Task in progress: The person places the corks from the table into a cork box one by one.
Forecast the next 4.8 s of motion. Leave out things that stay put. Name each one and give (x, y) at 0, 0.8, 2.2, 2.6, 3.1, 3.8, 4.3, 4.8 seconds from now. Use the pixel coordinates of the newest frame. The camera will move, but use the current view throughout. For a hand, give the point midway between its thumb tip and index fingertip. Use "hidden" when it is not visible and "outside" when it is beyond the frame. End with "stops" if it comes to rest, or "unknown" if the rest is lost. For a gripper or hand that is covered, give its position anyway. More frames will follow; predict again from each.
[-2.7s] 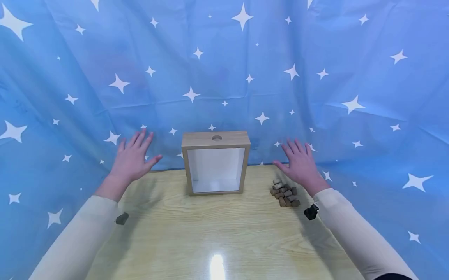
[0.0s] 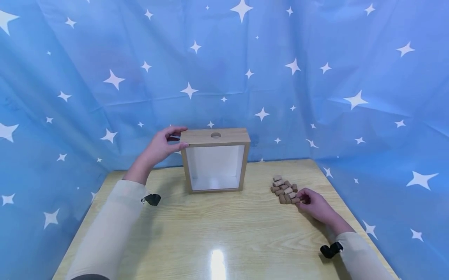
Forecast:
brown cork: (295, 201) (292, 178) (228, 127) (218, 133) (217, 133) (212, 185) stops
right hand: (303, 202) (300, 179) (232, 125) (224, 128) (221, 131) (224, 133) (242, 135) (273, 154)

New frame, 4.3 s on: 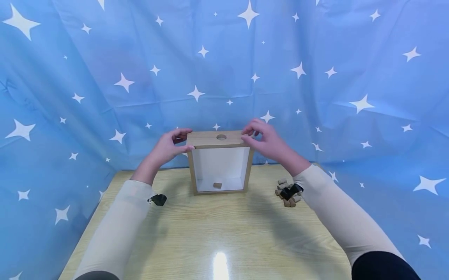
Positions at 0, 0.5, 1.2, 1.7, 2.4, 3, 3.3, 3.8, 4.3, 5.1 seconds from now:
brown cork: (287, 202) (287, 202) (287, 202) (287, 201) (287, 201) (287, 195) (286, 190) (284, 183) (279, 174) (272, 148)
right hand: (247, 137) (277, 156) (292, 196) (293, 202) (290, 203) (292, 196) (291, 193) (289, 185) (284, 175) (278, 150)

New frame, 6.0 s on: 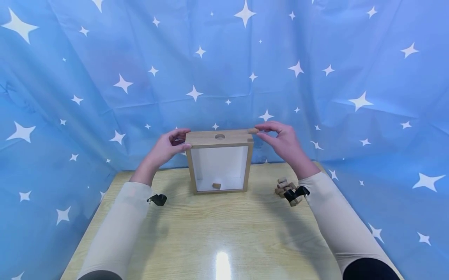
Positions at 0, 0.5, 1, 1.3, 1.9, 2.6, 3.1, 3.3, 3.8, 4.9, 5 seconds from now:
brown cork: (253, 131) (237, 129) (223, 133) (221, 134) (219, 136) (239, 180) stops
right hand: (261, 131) (245, 129) (231, 131) (229, 133) (226, 135) (231, 133) (252, 133) (260, 139) (281, 164) (297, 199) (297, 200)

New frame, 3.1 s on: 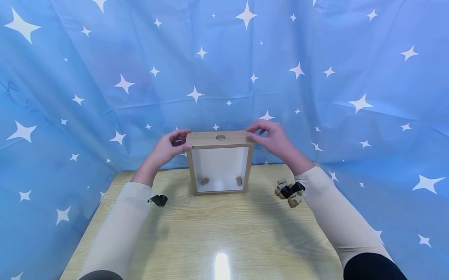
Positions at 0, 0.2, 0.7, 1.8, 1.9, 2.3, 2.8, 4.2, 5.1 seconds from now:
brown cork: (292, 203) (292, 203) (292, 203) (291, 202) (291, 202) (291, 201) (291, 201) (272, 183) (263, 163)
right hand: (252, 134) (261, 140) (281, 166) (297, 200) (296, 201) (296, 203) (295, 203) (275, 184) (266, 165)

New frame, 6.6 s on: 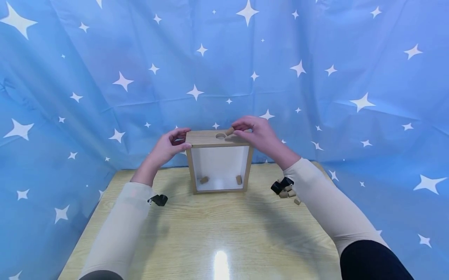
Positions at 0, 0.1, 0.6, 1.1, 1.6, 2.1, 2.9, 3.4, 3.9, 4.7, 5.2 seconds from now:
brown cork: (229, 131) (227, 132) (221, 134) (215, 184) stops
right hand: (238, 130) (235, 129) (228, 132) (228, 134) (233, 132) (253, 134) (281, 163) (296, 185) (301, 194) (302, 200) (301, 201)

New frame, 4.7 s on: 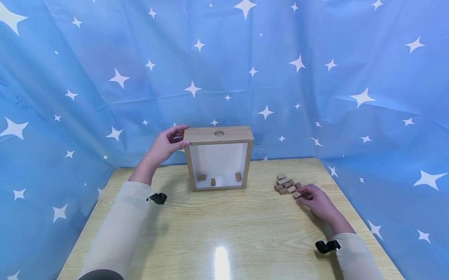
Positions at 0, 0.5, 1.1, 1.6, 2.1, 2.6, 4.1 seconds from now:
pale tan cork: (297, 194) (296, 197) (293, 191) (284, 180) (276, 169) (269, 155) (224, 129)
right hand: (302, 197) (300, 198) (297, 192) (287, 181) (278, 169) (271, 156) (231, 129)

